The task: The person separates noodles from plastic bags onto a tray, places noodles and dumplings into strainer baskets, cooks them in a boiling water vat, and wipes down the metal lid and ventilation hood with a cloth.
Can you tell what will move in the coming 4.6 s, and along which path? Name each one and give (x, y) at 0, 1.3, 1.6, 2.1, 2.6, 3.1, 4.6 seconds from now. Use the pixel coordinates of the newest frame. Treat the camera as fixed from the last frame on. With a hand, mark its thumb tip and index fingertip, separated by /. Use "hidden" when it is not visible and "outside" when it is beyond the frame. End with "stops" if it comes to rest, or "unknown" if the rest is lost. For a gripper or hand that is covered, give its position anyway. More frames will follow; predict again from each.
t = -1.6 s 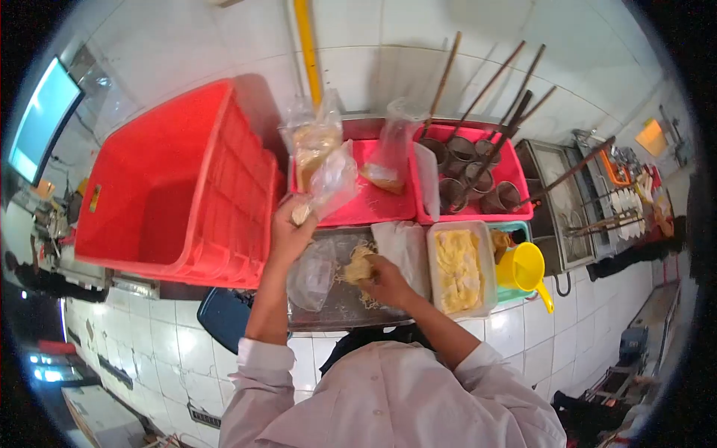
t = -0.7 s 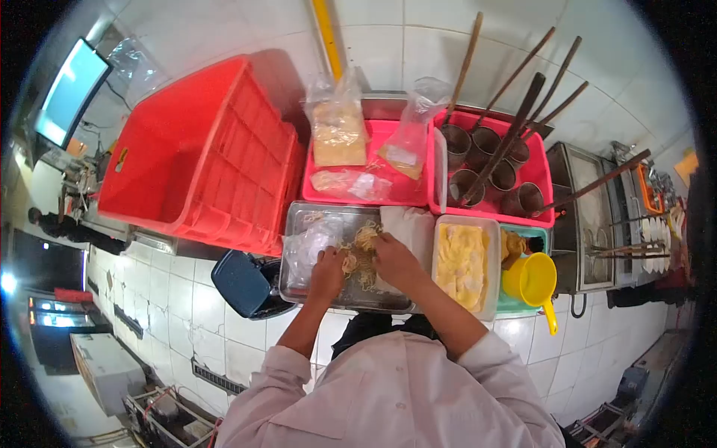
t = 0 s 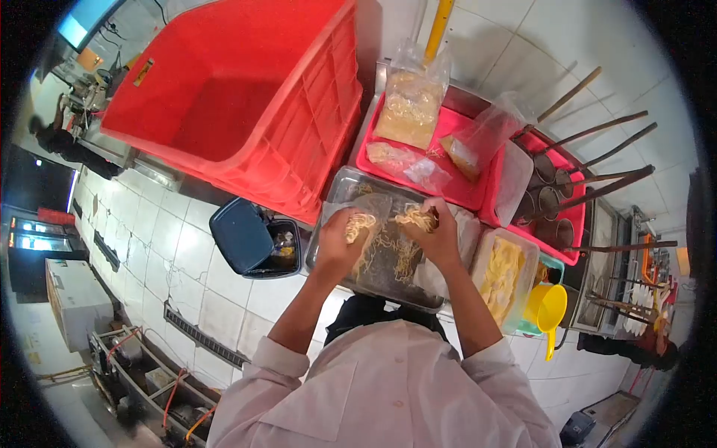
bunch of raw yellow noodles: (392, 228) (388, 226) (391, 232) (385, 231) (385, 232) (378, 229) (376, 242)
left hand: (367, 228)/(359, 211) (354, 226)/(349, 208) (355, 233)/(352, 214) (351, 230)/(344, 221) (363, 240)/(355, 216) (357, 233)/(352, 220) (346, 224)/(343, 212)
right hand: (409, 225)/(418, 213) (420, 211)/(426, 209) (421, 225)/(423, 214) (416, 230)/(420, 215) (409, 245)/(415, 230) (405, 222)/(414, 213) (406, 220)/(416, 204)

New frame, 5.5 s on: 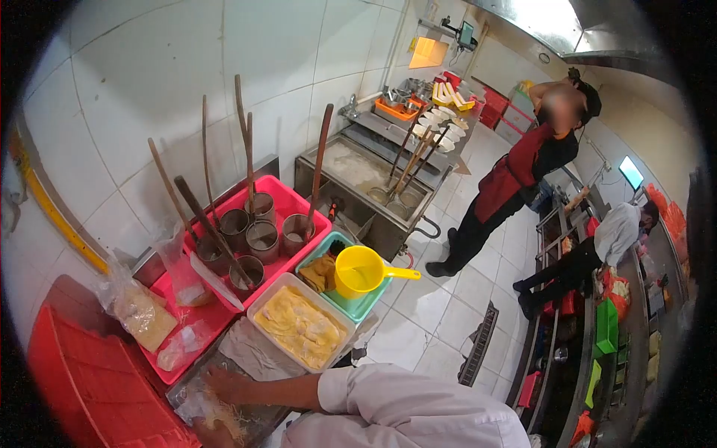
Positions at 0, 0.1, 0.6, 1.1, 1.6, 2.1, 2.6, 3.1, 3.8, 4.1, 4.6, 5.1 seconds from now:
bunch of raw yellow noodles: (220, 412) (222, 413) (219, 406) (224, 404) (218, 410) (223, 398) (224, 402) (230, 380) (277, 367) stops
left hand: (221, 423)/(201, 414) (217, 422)/(197, 414) (225, 418)/(207, 416) (218, 419)/(200, 417) (208, 424)/(201, 421) (221, 422)/(211, 421) (222, 420)/(211, 420) (231, 391)/(228, 390) (351, 298)/(351, 296) (370, 290)/(368, 286) (380, 278)/(380, 276) (380, 281)/(381, 279)
right hand: (216, 393)/(207, 378) (218, 393)/(208, 379) (219, 399)/(209, 382) (228, 394)/(217, 379) (211, 397)/(209, 385) (226, 391)/(230, 386) (220, 390)/(217, 386) (246, 371)/(245, 369) (419, 238)/(413, 228) (417, 222)/(411, 207) (399, 227)/(392, 210) (344, 179)/(351, 184)

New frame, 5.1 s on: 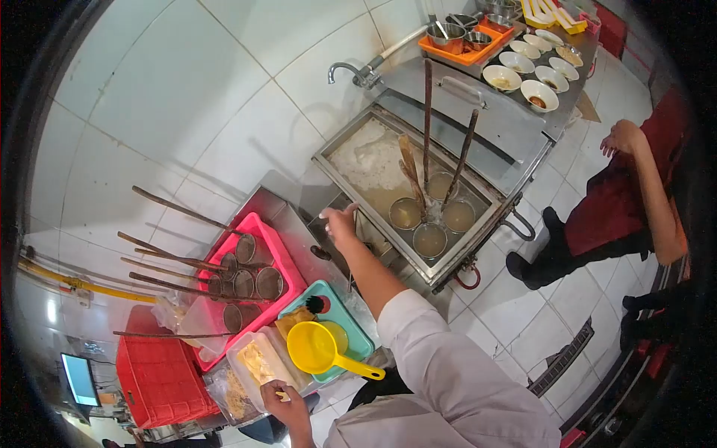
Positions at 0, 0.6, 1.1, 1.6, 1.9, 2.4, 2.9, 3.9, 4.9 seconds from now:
left hand: (286, 389)/(285, 388) (284, 385)/(284, 383) (286, 381)/(285, 378) (285, 377)/(286, 378) (285, 375)/(285, 378) (284, 355)/(281, 348) (275, 361)/(275, 359) (264, 373)/(269, 371) (266, 362)/(268, 361)
right hand: (323, 215)/(356, 204) (327, 203)/(358, 202) (332, 203)/(361, 203) (332, 200)/(362, 202) (334, 201)/(361, 203) (339, 213)/(343, 218) (347, 264)/(344, 269) (384, 302)/(373, 311) (407, 339)/(404, 330)

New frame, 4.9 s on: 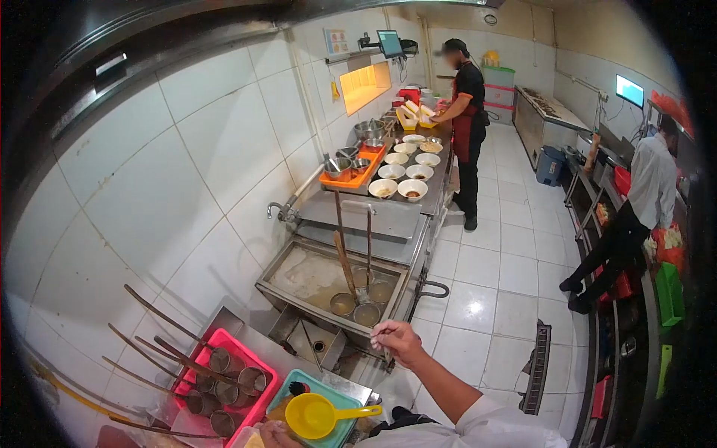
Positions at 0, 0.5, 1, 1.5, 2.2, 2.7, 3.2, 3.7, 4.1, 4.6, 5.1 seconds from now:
left hand: (279, 426)/(280, 425) (277, 431)/(276, 427) (278, 429)/(277, 429) (294, 416)/(293, 417) (285, 430)/(285, 430) outside outside/(269, 447) (276, 443)/(276, 443) (289, 432)/(284, 431) (282, 433)/(278, 429) (280, 444)/(281, 441)
right hand: (380, 339)/(375, 335) (433, 306)/(441, 265) (447, 292)/(450, 264) (449, 284)/(444, 259) (475, 283)/(457, 262) (452, 318)/(433, 300) (456, 323)/(427, 300) (452, 313)/(422, 295) (408, 325)/(398, 327) (390, 333)/(394, 345) (389, 339)/(398, 357)

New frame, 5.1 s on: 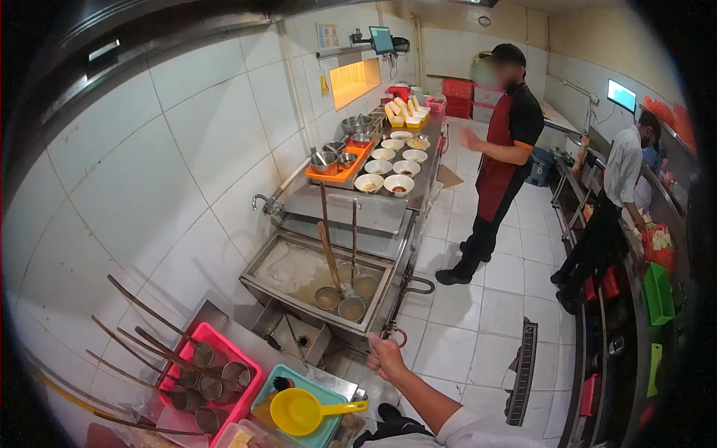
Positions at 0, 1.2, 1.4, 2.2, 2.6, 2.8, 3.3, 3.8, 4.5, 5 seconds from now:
left hand: (265, 441)/(266, 437) (271, 432)/(264, 428) (265, 435)/(264, 432) (264, 442)/(266, 443) (271, 438)/(271, 440) (274, 432)/(275, 434) (280, 424)/(281, 425) (286, 415)/(287, 415) (289, 406)/(289, 407) (285, 405)/(285, 405)
right hand: (374, 333)/(383, 352) (371, 344)/(370, 346) (373, 347)/(369, 342) (367, 345)/(364, 347) (378, 376)/(381, 373) (376, 366)/(379, 363) (364, 357)/(366, 356) (364, 354)/(367, 353) (362, 355)/(365, 354) (349, 330)/(329, 314)

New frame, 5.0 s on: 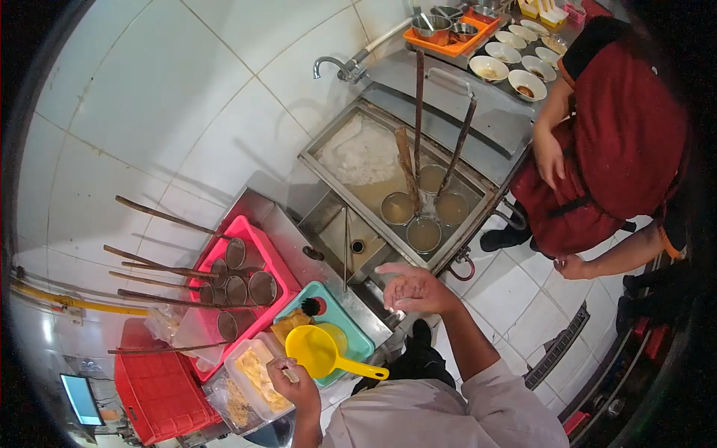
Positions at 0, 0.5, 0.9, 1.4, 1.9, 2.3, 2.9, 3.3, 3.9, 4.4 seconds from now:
right hand: (399, 308)/(380, 273) (381, 320)/(364, 298) (382, 320)/(365, 296) (381, 322)/(364, 300) (384, 321)/(367, 299) (384, 322)/(367, 299) (381, 326)/(364, 304) (377, 320)/(360, 296) (341, 225)/(349, 209) unknown

